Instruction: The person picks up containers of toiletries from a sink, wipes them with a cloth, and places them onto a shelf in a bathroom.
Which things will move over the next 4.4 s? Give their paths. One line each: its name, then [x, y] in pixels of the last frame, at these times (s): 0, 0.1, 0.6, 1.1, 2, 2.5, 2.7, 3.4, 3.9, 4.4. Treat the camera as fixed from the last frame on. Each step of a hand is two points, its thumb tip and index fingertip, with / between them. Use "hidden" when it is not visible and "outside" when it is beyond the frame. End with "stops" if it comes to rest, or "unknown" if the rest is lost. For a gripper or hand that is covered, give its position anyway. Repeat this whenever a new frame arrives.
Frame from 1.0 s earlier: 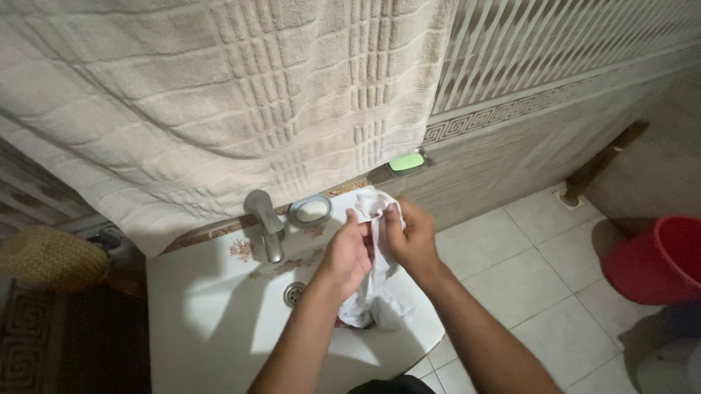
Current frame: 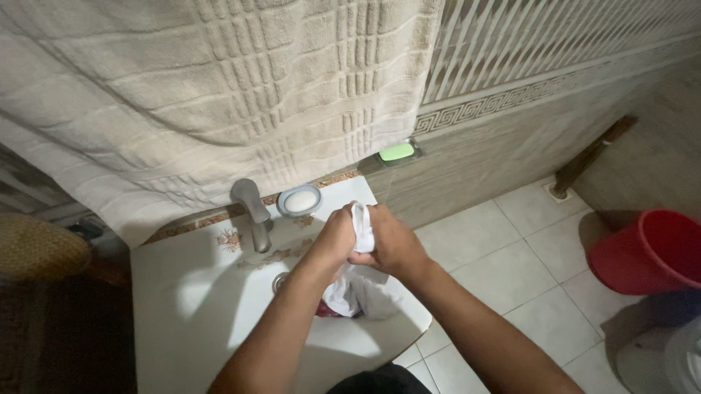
white cloth: [359, 268] [359, 268] [364, 284] [361, 270] [386, 227] [384, 244] [325, 258] [341, 275] [360, 297] [381, 317]
small white jar with red lid: hidden hidden hidden hidden [367, 236] [343, 228] [341, 228] [336, 225] [341, 235] [388, 248]
left hand: [352, 204]/[372, 218] [356, 203]/[379, 215] [361, 207]/[348, 173] [356, 206]/[377, 208] [347, 221]/[378, 225] [322, 221]/[335, 212] [329, 213]/[346, 210] [320, 216]/[348, 220] [313, 222]/[349, 235] [364, 238]/[376, 227]
right hand: [350, 255]/[361, 210] [351, 254]/[362, 208] [368, 205]/[352, 217] [364, 230]/[370, 221] [420, 182]/[397, 191] [402, 191]/[386, 187] [335, 229]/[330, 214] [332, 209]/[352, 234] [370, 256]/[383, 269] [406, 259]/[404, 245]

